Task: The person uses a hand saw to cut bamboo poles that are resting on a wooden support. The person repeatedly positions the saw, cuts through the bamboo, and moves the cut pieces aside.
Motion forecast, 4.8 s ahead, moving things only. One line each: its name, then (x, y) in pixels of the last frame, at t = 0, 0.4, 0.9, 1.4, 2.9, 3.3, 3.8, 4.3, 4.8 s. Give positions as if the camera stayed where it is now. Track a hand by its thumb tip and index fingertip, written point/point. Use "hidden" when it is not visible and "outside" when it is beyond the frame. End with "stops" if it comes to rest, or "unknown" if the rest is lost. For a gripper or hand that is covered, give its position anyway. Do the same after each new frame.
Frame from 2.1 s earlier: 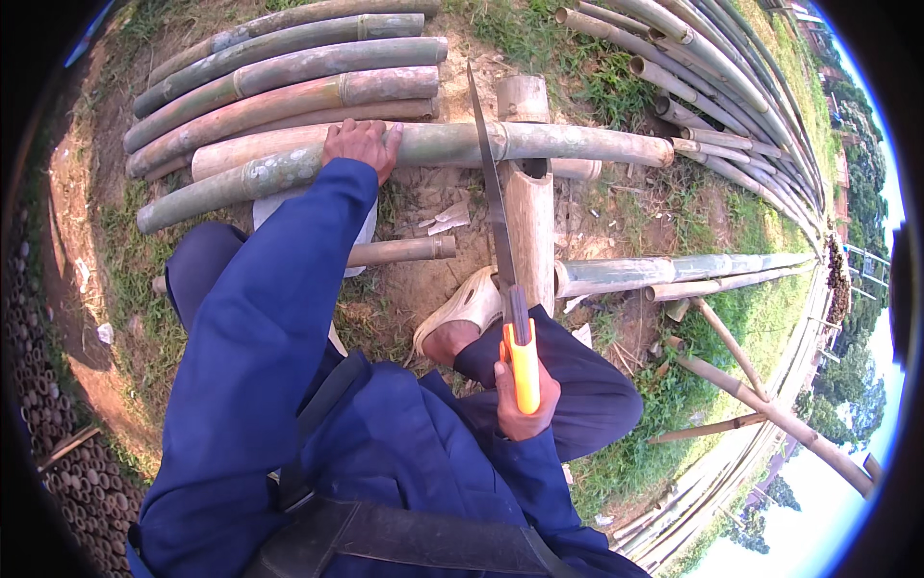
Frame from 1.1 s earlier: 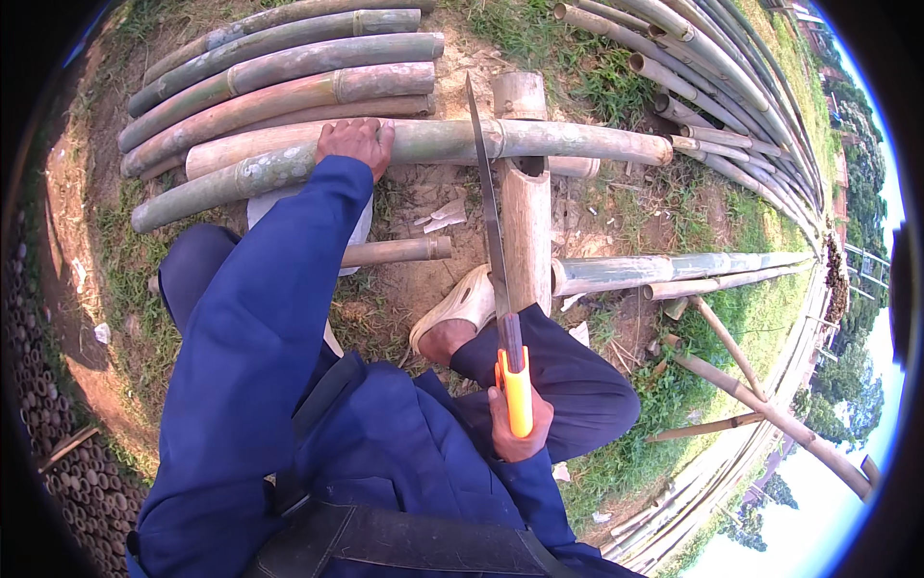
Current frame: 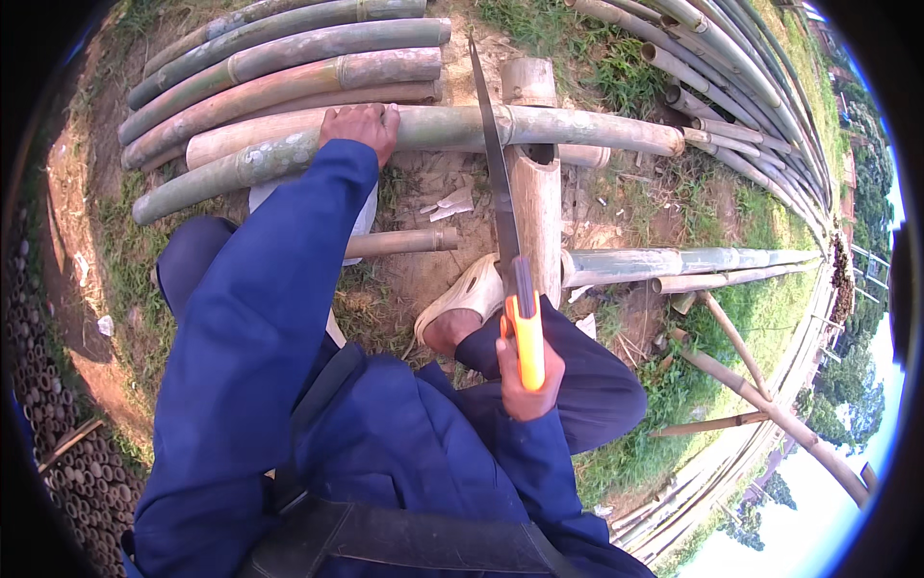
hand saw with orange handle: (510, 249) (506, 286) (506, 273) (510, 275) (506, 280) (502, 204) (499, 163) stops
right hand: (500, 338)/(507, 313) (496, 373)/(509, 347) (493, 365)/(505, 342) (502, 366)/(515, 337) (495, 365)/(509, 340) (496, 310)/(504, 295) (486, 271)/(495, 263) (485, 274)/(495, 266) (482, 263)/(491, 258)

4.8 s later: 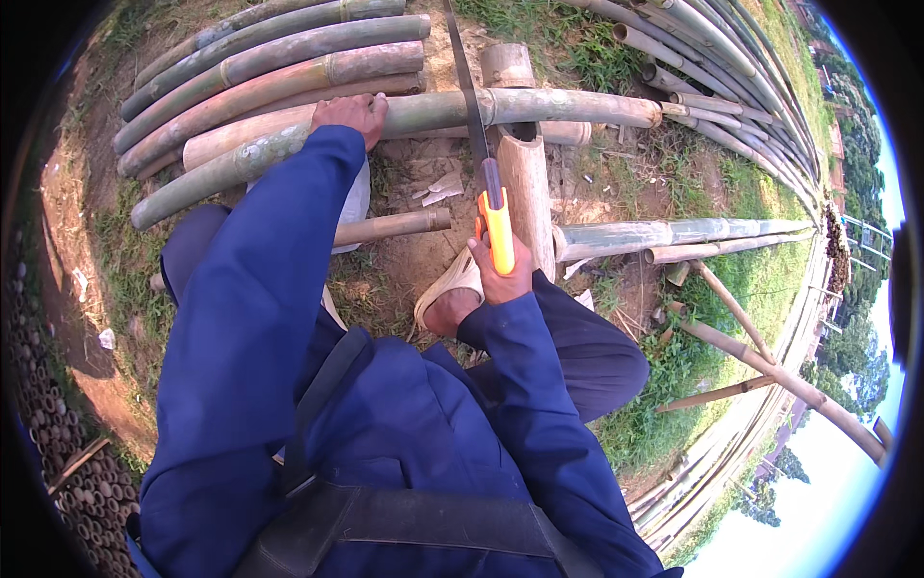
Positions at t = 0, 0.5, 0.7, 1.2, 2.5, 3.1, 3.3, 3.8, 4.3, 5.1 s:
hand saw with orange handle: (481, 147) (480, 154) (498, 255) (502, 250) (479, 138) (479, 155) (494, 250) (500, 258) (496, 247) (480, 144)
right hand: (473, 246)/(482, 241) (475, 252)/(483, 243) (495, 338)/(505, 312) (502, 337)/(511, 316) (479, 248)/(485, 236) (479, 255)/(486, 250) (494, 338)/(503, 310) (499, 348)/(507, 322) (493, 332)/(499, 316) (482, 250)/(489, 243)

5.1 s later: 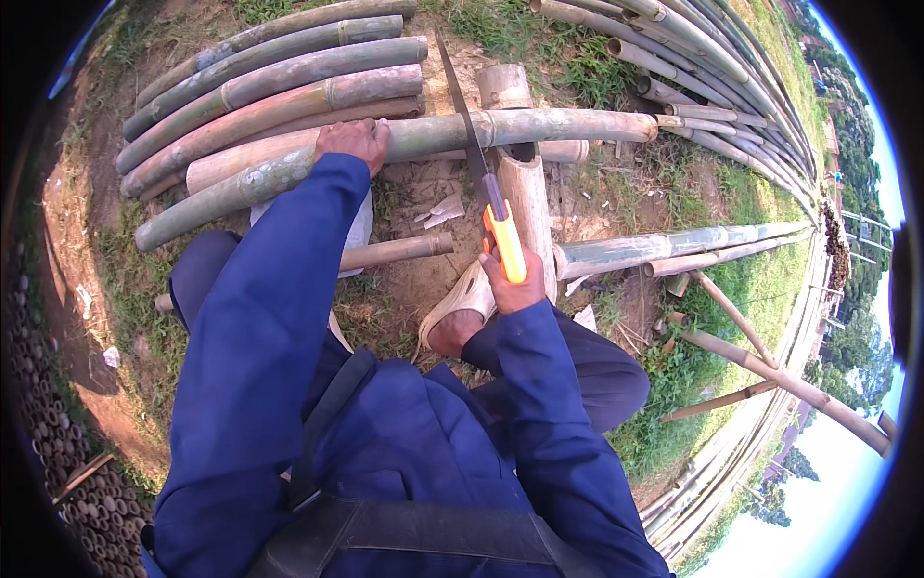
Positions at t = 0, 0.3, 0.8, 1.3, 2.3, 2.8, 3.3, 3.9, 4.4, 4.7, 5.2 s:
hand saw with orange handle: (479, 166) (500, 276) (498, 274) (500, 269) (497, 241) (495, 247) (480, 179) (479, 138) (468, 158) (466, 189) (457, 198)
long green bamboo pole: (404, 139) (397, 140) (396, 140) (398, 141) (400, 141) (398, 141) (387, 140) (382, 95) (379, 112) (381, 135) (379, 132)
left hand: (380, 129)/(365, 132) (374, 130)/(360, 131) (375, 128)/(359, 132) (376, 129)/(360, 132) (376, 126)/(360, 133) (378, 130)/(361, 136) (368, 170)/(363, 129) (355, 122)/(359, 82) (354, 144)/(358, 100) (357, 166)/(360, 122) (355, 163)/(359, 117)
right hand: (484, 270)/(491, 263) (500, 355)/(507, 337) (501, 354)/(507, 331) (507, 344)/(513, 323) (501, 324)/(505, 310) (498, 331)/(503, 316) (484, 262)/(493, 246) (484, 225)/(490, 208) (469, 248)/(477, 238) (469, 264)/(477, 255) (459, 263)/(466, 265)

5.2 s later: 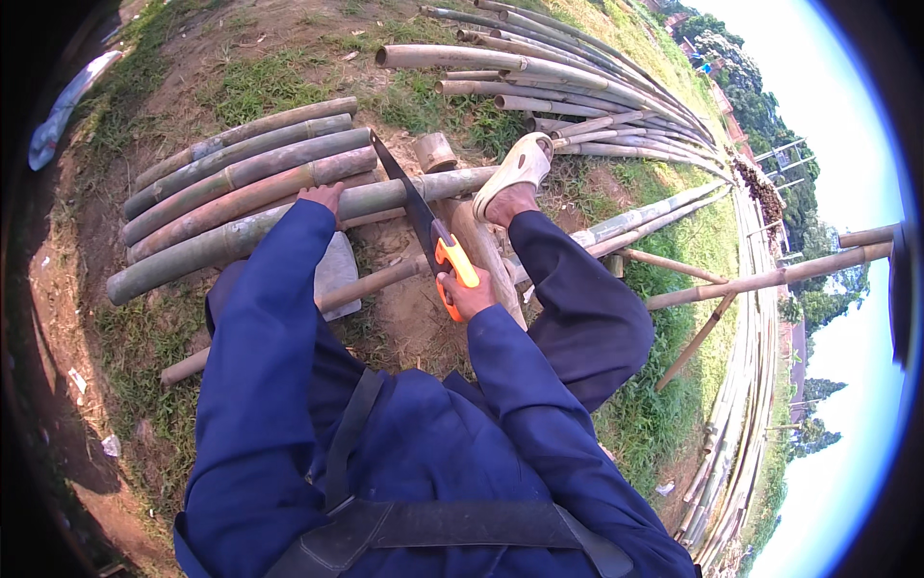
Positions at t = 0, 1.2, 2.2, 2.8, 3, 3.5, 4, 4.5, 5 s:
hand saw with orange handle: (424, 228) (436, 244) (458, 271) (445, 250) (445, 245) (450, 254) (463, 264) (459, 263) (464, 256)
left hand: (337, 228)/(335, 192) (339, 228)/(329, 193) (332, 227)/(327, 195) (324, 225)/(326, 193) (322, 220)/(328, 192) (332, 239)/(333, 206) (333, 235)/(331, 203) (365, 175)/(371, 137) (358, 179)/(360, 156)
right hand: (438, 276)/(443, 277) (451, 304)/(453, 296) (479, 326)/(478, 314) (472, 310)/(471, 298) (470, 307)/(470, 295) (475, 315)/(476, 304) (491, 326)/(490, 320) (487, 325)/(488, 320) (494, 316)/(499, 318)

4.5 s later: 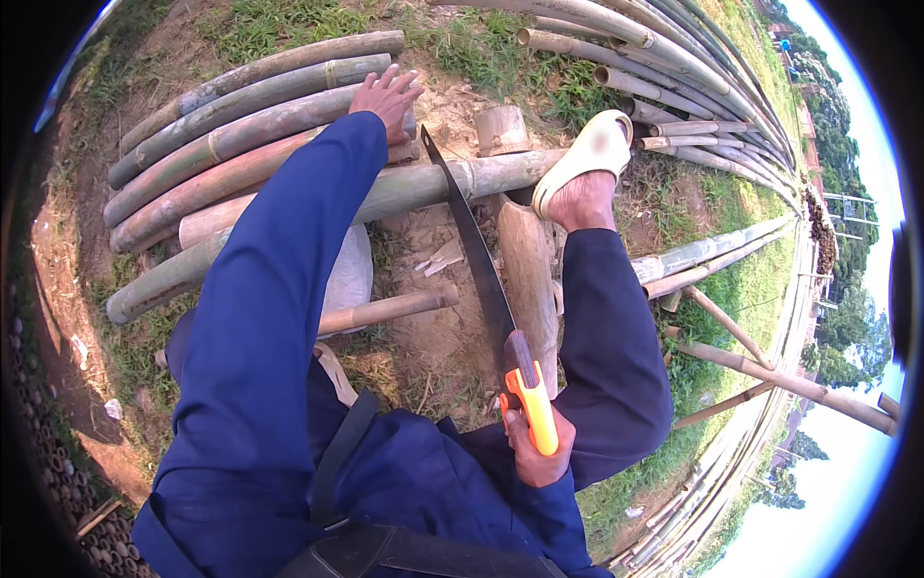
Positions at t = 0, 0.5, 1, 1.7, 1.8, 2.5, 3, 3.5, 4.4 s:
hand saw with orange handle: (500, 315) (508, 312) (488, 292) (463, 231) (464, 233) (494, 322) (486, 319) stops
long green bamboo pole: (387, 192) (387, 192) (387, 192) (387, 192) (387, 192) (348, 205) stops
thin tan bamboo strip: (339, 319) (339, 319) (339, 319) (339, 319) (437, 303) (327, 355) stops
reddish bamboo section: (238, 172) (244, 171) (219, 180) stops
left hand: (404, 137)/(420, 88) (394, 142)/(401, 110) (361, 226)/(357, 175) (410, 289)/(412, 251) (417, 306)/(417, 273) (344, 223)/(329, 186) (339, 223)/(329, 184) (339, 220)/(330, 182) (344, 225)/(338, 182)
right hand: (510, 412)/(513, 403) (521, 406)/(526, 409) (499, 377)/(502, 364) (480, 313)/(484, 310) (480, 312)/(485, 314) (500, 407)/(504, 387) (487, 397)/(492, 383) (480, 388)/(485, 383) (486, 396)/(492, 379)

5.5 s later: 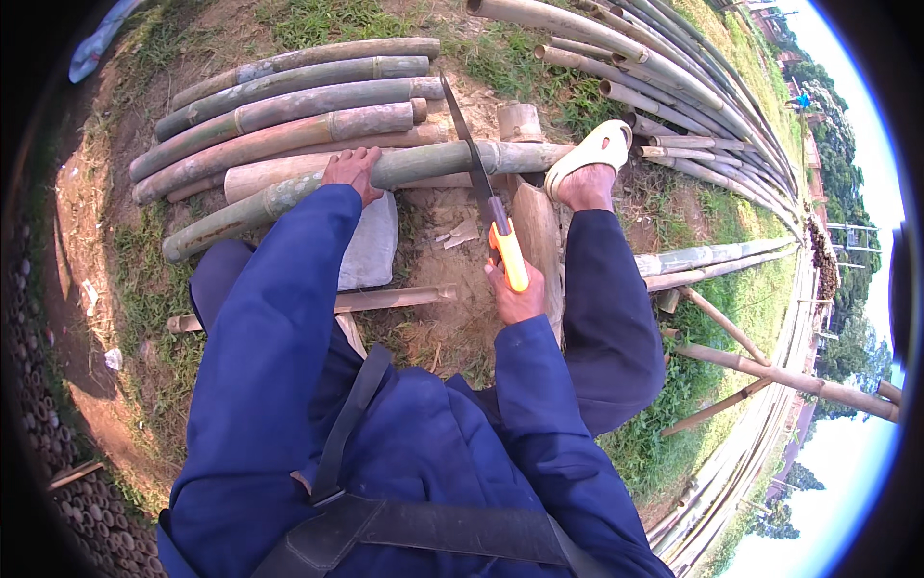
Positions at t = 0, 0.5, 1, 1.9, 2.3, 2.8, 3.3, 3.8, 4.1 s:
hand saw with orange handle: (485, 195) (491, 201) (489, 203) (479, 210) (521, 216) (613, 215) (759, 313) (742, 474) (703, 443)
long green bamboo pole: (388, 169) (390, 163) (388, 166) (374, 167) (298, 164) (284, 88) stops
left hand: (376, 191)/(373, 155) (375, 188)/(375, 151) (373, 191)/(372, 152) (370, 191)/(370, 152) (359, 163)/(363, 123) (352, 84)/(347, 61) (360, 104)/(368, 81) (411, 95)/(421, 77) (403, 116)/(407, 114)
right hand: (487, 271)/(493, 267) (497, 289)/(504, 290) (492, 289)/(499, 286) (489, 286)/(496, 288) (516, 330)/(528, 324) (580, 380)/(586, 392) (697, 419)/(692, 429) (719, 501)/(713, 504) (696, 460)/(693, 462)

